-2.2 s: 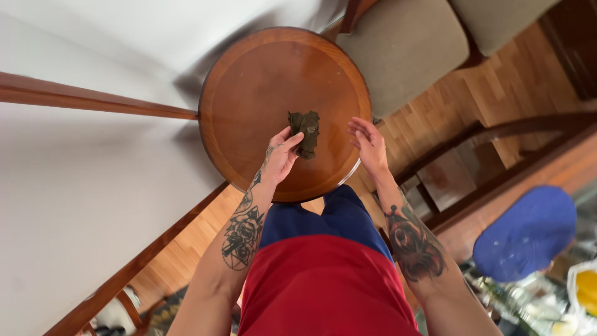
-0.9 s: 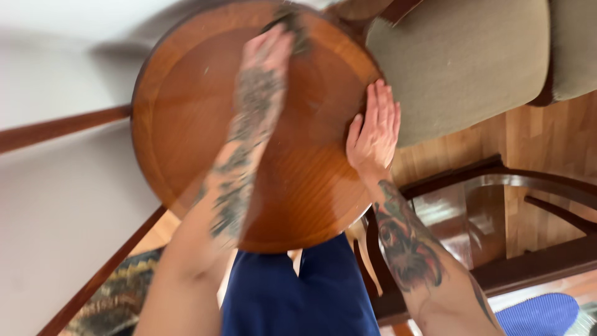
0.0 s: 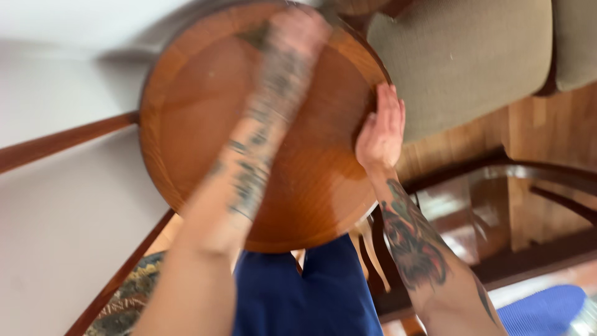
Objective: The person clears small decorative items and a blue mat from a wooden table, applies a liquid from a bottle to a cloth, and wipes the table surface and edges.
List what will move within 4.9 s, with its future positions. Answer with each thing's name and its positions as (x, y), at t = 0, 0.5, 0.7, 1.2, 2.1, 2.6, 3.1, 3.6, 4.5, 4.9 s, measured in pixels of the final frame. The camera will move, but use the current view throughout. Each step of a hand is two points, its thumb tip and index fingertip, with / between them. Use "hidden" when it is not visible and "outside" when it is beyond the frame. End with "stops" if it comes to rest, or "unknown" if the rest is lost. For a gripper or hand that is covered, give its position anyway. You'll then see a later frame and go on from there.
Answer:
dark olive green cloth: (289, 26) (306, 47) (369, 90) (333, 65) (356, 117) (319, 80) (223, 30) (366, 78) (386, 155) (368, 113)
left hand: (306, 38)/(311, 25) (330, 55)/(337, 37) (358, 104)/(386, 91) (343, 89)/(357, 72) (345, 130)/(365, 115) (321, 101)/(324, 87) (222, 40)/(223, 23) (348, 95)/(362, 86) (385, 168)/(398, 159) (348, 109)/(360, 102)
right hand: (375, 117)/(383, 87) (395, 134)/(401, 117) (396, 133)/(402, 116) (393, 135)/(401, 118) (395, 135)/(401, 120) (392, 133)/(400, 118) (395, 133)/(401, 118) (397, 141)/(399, 126) (391, 197)/(382, 182) (386, 194)/(378, 177)

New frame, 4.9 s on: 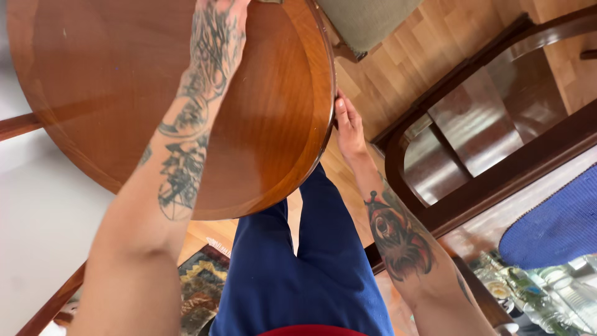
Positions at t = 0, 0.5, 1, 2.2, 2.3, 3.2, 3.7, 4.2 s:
dark olive green cloth: (268, 2) (301, 77) (302, 105) (298, 102) (304, 141) (266, 150) (228, 47) (228, 103)
left hand: (238, 4)/outside (289, 104)/(302, 84) (293, 133)/(296, 122) (311, 124)/(314, 110) (314, 159)/(317, 147) (261, 165)/(264, 153) (222, 69)/(222, 41) (225, 117)/(222, 99)
right hand: (342, 103)/(333, 89) (332, 107)/(330, 84) (304, 130)/(300, 115) (323, 128)/(323, 110) (322, 162)/(323, 147) (276, 166)/(270, 150) (244, 63)/(229, 41) (242, 111)/(229, 98)

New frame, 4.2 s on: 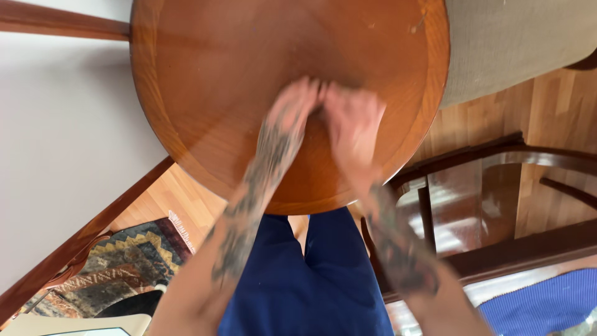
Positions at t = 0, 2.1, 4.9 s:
dark olive green cloth: (319, 97) (303, 13) hidden
left hand: (306, 108)/(314, 91) (291, 24)/(298, 0) unknown
right hand: (329, 111)/(327, 94) (316, 41)/(311, 19) unknown

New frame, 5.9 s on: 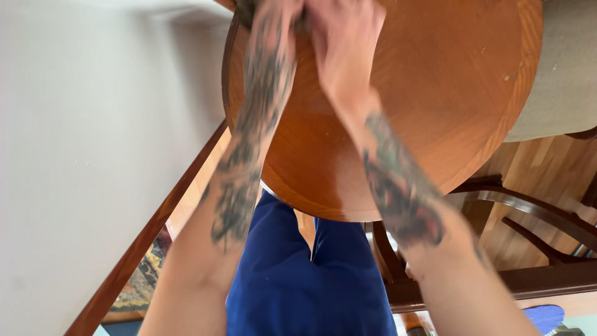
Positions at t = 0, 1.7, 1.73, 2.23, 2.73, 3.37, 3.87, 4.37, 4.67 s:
dark olive green cloth: (285, 16) (286, 48) (279, 62) (292, 189) (288, 101) (335, 148) (321, 173) (342, 117) (325, 197)
left hand: (296, 41)/(306, 10) (270, 54)/(281, 33) (267, 73)/(276, 53) (280, 202)/(288, 188) (275, 127)/(282, 112) (312, 162)/(328, 155) (303, 188)/(315, 174) (322, 129)/(338, 114) (310, 206)/(328, 195)
right hand: (322, 26)/outside (310, 54)/(291, 34) (302, 71)/(285, 52) (301, 203)/(292, 191) unknown

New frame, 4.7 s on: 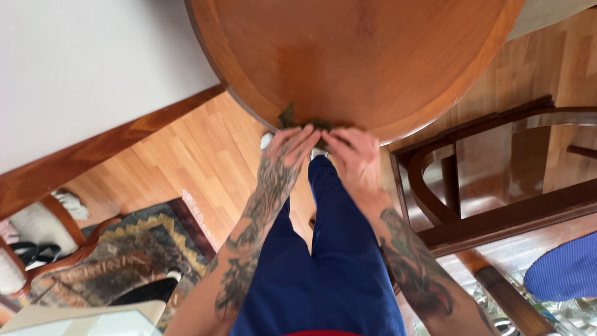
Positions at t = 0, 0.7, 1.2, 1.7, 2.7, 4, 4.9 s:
dark olive green cloth: (313, 128) (326, 127) (340, 99) (357, 34) (309, 104) (388, 90) (488, 40)
left hand: (302, 145)/(316, 125) (314, 143)/(329, 125) (328, 117)/(344, 101) (334, 44)/(350, 19) (298, 112)/(311, 94) (345, 108)/(353, 94) (285, 99)/(282, 87)
right hand: (331, 140)/(326, 127) (345, 139)/(341, 124) (358, 119)/(354, 101) (367, 41)/(365, 19) (325, 114)/(318, 95) (410, 107)/(415, 99) (477, 56)/(486, 41)

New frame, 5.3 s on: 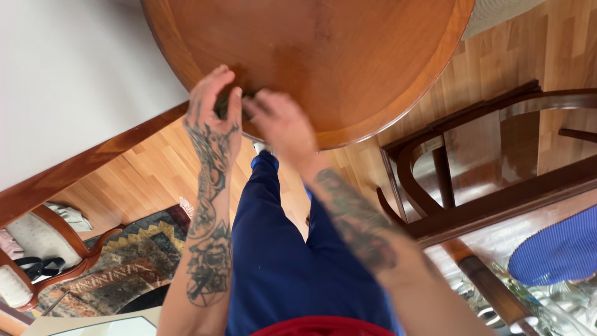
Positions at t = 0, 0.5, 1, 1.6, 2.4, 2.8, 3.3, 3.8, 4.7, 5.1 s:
dark olive green cloth: (233, 103) (274, 38) outside outside outside (216, 41) outside outside (353, 24) (341, 107)
left hand: (234, 90)/(228, 77) (222, 90)/(215, 76) (221, 71)/(213, 57) (216, 49)/(210, 33) (217, 22)/(208, 6) (213, 20)/(202, 3) (207, 20)/(196, 4) (207, 21)/(195, 5) (215, 47)/(206, 27) (269, 47)/(311, 64)
right hand: (265, 119)/(258, 101) (294, 86)/(290, 66) outside (378, 3)/outside outside (235, 72)/(219, 47) (302, 17)/(299, 4) outside (351, 54)/(354, 32) (384, 117)/(353, 92)

